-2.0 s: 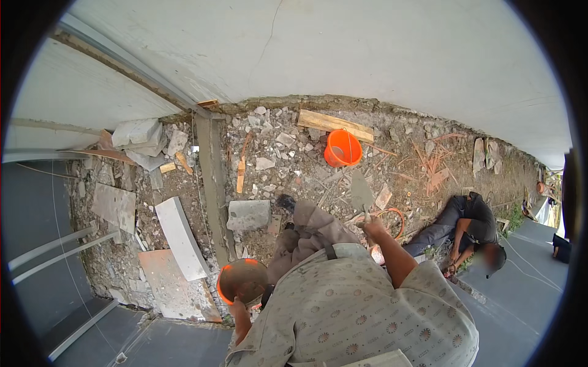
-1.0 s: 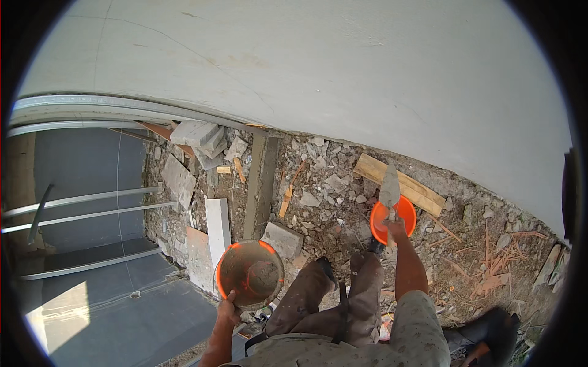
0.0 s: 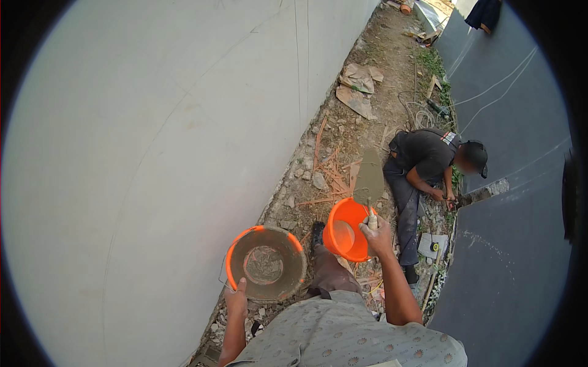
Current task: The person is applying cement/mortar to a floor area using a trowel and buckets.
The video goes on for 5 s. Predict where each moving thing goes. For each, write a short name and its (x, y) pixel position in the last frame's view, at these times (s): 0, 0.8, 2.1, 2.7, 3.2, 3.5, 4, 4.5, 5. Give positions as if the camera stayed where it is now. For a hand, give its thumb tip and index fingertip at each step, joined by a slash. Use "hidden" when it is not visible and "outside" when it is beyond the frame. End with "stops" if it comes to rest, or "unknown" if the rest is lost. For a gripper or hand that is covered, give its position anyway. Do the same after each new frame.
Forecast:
mortar-stained orange bucket: (266, 263) (347, 90) (359, 48) (372, 26) (375, 15) (376, 12) (373, 10) (371, 13) (385, 7)
pointed masonry trowel: (369, 183) (420, 61) (434, 60) (432, 66) (427, 40) (425, 34) (422, 31) (428, 20) (434, 16)
clean orange bucket: (351, 229) (404, 76) (422, 59) (423, 62) (419, 36) (418, 31) (413, 27) (420, 17) (427, 14)
left hand: (242, 279)/(239, 273) (326, 90)/(324, 91) (352, 46)/(349, 49) (367, 23)/(363, 24) (370, 12)/(367, 13) (371, 9)/(369, 10) (370, 7)/(368, 10) (369, 11)/(367, 13) (384, 4)/(382, 5)
right hand: (361, 225)/(365, 225) (414, 80)/(415, 80) (429, 66)/(431, 67) (426, 67)/(428, 69) (422, 42)/(424, 42) (420, 35)/(422, 36) (416, 30)/(417, 31) (421, 18)/(422, 20) (430, 15)/(431, 16)

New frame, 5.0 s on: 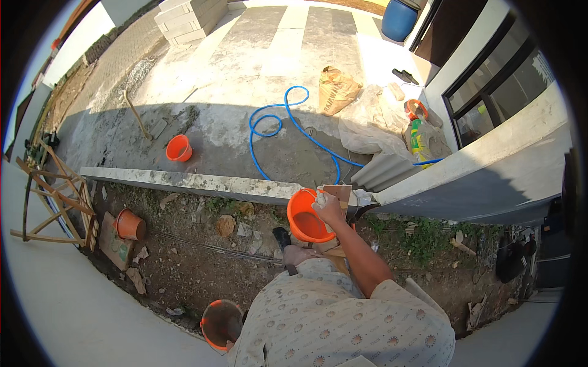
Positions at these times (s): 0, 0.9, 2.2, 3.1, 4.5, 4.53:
mortar-stained orange bucket: (222, 325) (180, 250) (173, 165) (173, 138) (205, 84) (205, 84)
pointed masonry trowel: (319, 186) (317, 116) (209, 61) (113, 100) (129, 78) (128, 80)
clean orange bucket: (311, 216) (312, 153) hidden (284, 161) stops
wooden-handled hoe: (136, 116) (136, 116) (136, 116) (134, 111) (143, 86) (143, 86)
left hand: (214, 328)/(219, 331) (178, 267)/(181, 269) (173, 173)/(177, 180) (176, 136)/(179, 141) (209, 74)/(212, 76) (208, 76)/(212, 78)
right hand: (314, 203)/(319, 199) (312, 139)/(317, 136) (218, 71)/(223, 69) (125, 93)/(122, 94) (137, 66)/(135, 66) (135, 68)/(134, 68)

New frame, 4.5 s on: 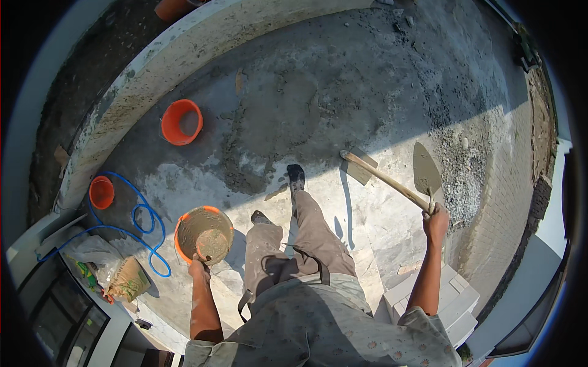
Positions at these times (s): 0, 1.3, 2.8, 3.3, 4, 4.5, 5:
mortar-stained orange bucket: (204, 236) (181, 189) (180, 195) (183, 194) (188, 185) (190, 176) (190, 180)
pointed masonry trowel: (426, 174) (370, 118) (295, 98) (270, 104) (243, 125) (241, 193) (263, 201)
wooden-handled hoe: (381, 178) (333, 189) stops
left hand: (194, 252)/(197, 250) (171, 206)/(172, 204) (168, 208)/(169, 208) (170, 206)/(170, 208) (173, 196)/(175, 202) (173, 186)/(173, 190) (174, 188)/(174, 193)
right hand: (425, 212)/(429, 211) (360, 129)/(364, 126) (323, 102)/(321, 93) (292, 101)/(286, 94) (264, 120)/(255, 117) (255, 191)/(256, 187) (268, 199)/(269, 193)

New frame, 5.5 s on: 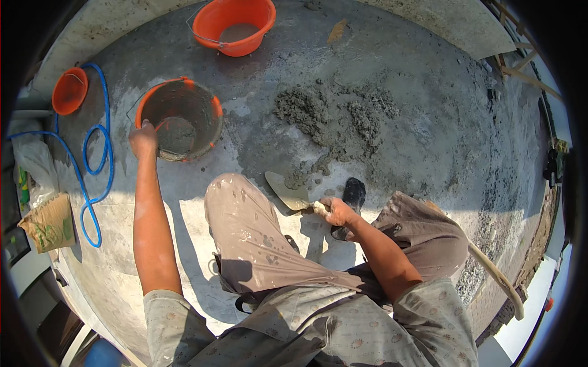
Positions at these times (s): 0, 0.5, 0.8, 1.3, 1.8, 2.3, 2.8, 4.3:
mortar-stained orange bucket: (179, 119) (172, 125) (173, 124) (175, 122) (175, 130) (178, 126) (196, 117) (246, 112)
pointed masonry trowel: (291, 194) (394, 143) (367, 145) (357, 153) (415, 118) (354, 92) (357, 115) (307, 119)
left hand: (146, 118)/(143, 131) (142, 127)/(142, 138) (142, 127)/(143, 141) (144, 129)/(145, 137) (146, 139)/(145, 140) (149, 132)/(149, 142) (167, 112)/(164, 113) (252, 86)/(237, 77)
right hand: (320, 211)/(320, 205) (374, 165)/(378, 163) (356, 176)/(364, 168) (333, 175)/(348, 170) (404, 137)/(409, 135) (363, 139)/(367, 124) (350, 148)/(358, 146) (297, 145)/(303, 136)

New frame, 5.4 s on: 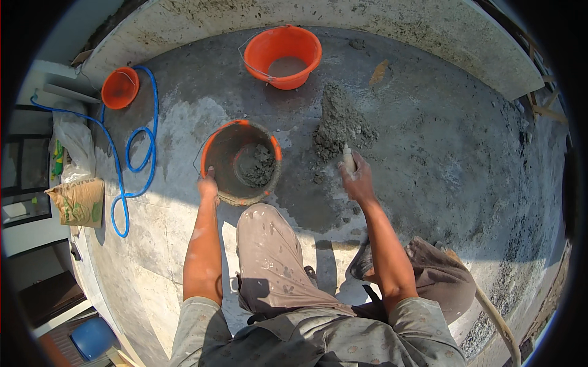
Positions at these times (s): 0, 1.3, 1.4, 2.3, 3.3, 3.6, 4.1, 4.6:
mortar-stained orange bucket: (241, 161) (246, 162) (242, 165) (244, 164) (243, 167) (244, 165) (247, 168) (243, 175)
pointed masonry trowel: (340, 124) (352, 133) (360, 134) (380, 104) (425, 137) (336, 147) (265, 154) (393, 57)
right hand: (340, 167)/(348, 152) (345, 157)/(350, 159) (360, 158)/(369, 157) (387, 144)/(391, 130) (415, 164)/(416, 158) (346, 173)/(349, 169) (315, 165)/(312, 145) (385, 70)/(387, 74)

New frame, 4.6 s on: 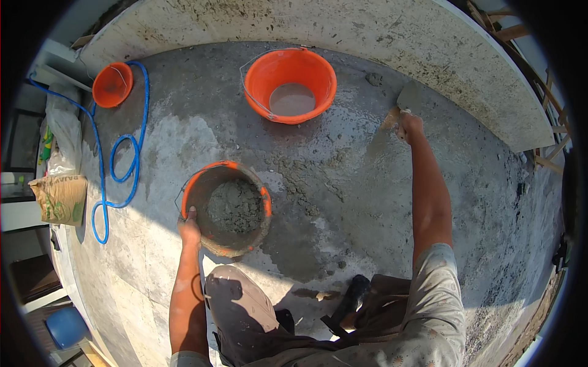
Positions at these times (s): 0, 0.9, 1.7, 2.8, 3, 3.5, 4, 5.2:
mortar-stained orange bucket: (226, 208) (228, 203) (222, 212) (230, 196) (228, 194) (225, 194) (228, 194) (233, 199)
pointed masonry trowel: (408, 99) (338, 107) (350, 58) (289, 180) (284, 164) (419, 231) (284, 198) (249, 190)
left hand: (192, 208)/(195, 207) (193, 205)/(196, 203) (190, 210)/(192, 209) (197, 198)/(201, 198) (196, 197)/(200, 194) (193, 197)/(197, 197) (194, 198)/(198, 197) (201, 203)/(204, 200)
right hand: (397, 113)/(398, 116) (339, 176)/(346, 158) (354, 94)/(356, 90) (298, 219)/(298, 209) (295, 229)/(305, 205) (403, 243)/(403, 243) (288, 230)/(289, 224) (288, 252)/(286, 227)

